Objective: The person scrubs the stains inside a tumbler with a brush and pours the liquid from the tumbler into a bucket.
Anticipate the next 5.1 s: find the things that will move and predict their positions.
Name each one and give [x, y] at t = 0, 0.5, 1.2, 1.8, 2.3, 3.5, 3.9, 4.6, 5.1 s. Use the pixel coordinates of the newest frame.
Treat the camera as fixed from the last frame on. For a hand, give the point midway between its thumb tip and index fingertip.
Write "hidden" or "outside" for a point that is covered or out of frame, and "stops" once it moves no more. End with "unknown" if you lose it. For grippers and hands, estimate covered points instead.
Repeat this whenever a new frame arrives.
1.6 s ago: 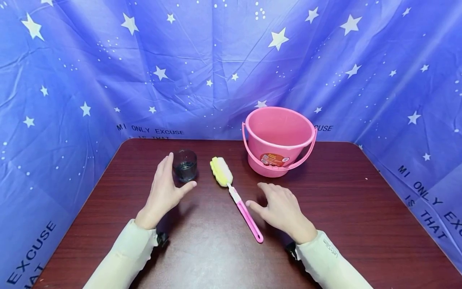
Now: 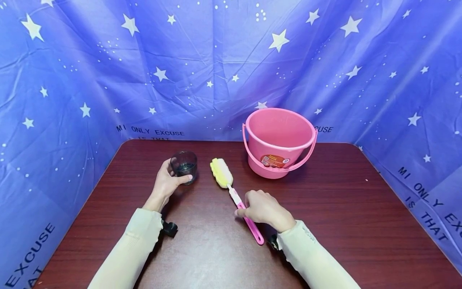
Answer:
sponge brush with pink handle: [238, 200] [237, 200] [237, 198] [240, 190] [242, 183] [238, 172] [235, 167] [228, 159] [225, 156]
right hand: [248, 214] [249, 215] [251, 212] [254, 199] [256, 192] [255, 180] [254, 172] [246, 161] [245, 157]

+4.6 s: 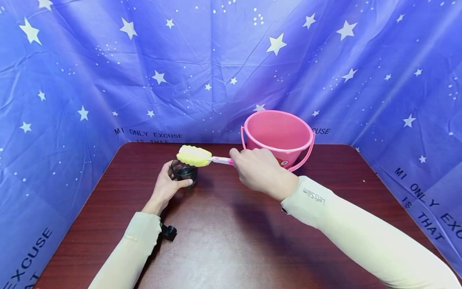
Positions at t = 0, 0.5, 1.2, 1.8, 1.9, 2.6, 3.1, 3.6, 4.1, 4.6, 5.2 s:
dark glass tumbler: [185, 172] [185, 173] [186, 174] [188, 174] [188, 174] [190, 175] [193, 175] [195, 176] stops
sponge brush with pink handle: [227, 161] [224, 159] [213, 151] [204, 147] [203, 149] [203, 152] [204, 155] [204, 159] [204, 159] [205, 158] [208, 158]
left hand: [189, 171] [191, 172] [193, 173] [195, 173] [195, 173] [197, 174] [200, 175] stops
right hand: [245, 163] [244, 159] [231, 144] [218, 135] [215, 137] [212, 141] [213, 147] [213, 152] [214, 154] [214, 145] [214, 146]

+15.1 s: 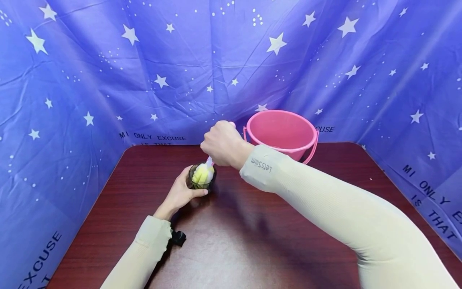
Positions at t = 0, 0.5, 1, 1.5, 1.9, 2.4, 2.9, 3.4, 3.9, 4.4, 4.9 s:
sponge brush with pink handle: [210, 160] [216, 159] [218, 161] [215, 164] [210, 163] [219, 162] [220, 164] [213, 164] [217, 162] stops
right hand: [222, 150] [227, 150] [229, 153] [225, 159] [222, 154] [230, 155] [232, 160] [224, 160] [229, 155] stops

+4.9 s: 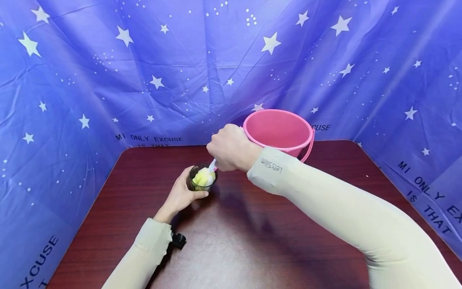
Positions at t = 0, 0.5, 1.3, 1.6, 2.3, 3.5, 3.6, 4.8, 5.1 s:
sponge brush with pink handle: [214, 163] [217, 159] [220, 157] [221, 156] [223, 156] [228, 150] [228, 150] [230, 153] [230, 153]
right hand: [226, 158] [229, 155] [233, 154] [235, 153] [239, 154] [243, 149] [244, 148] [247, 151] [248, 152]

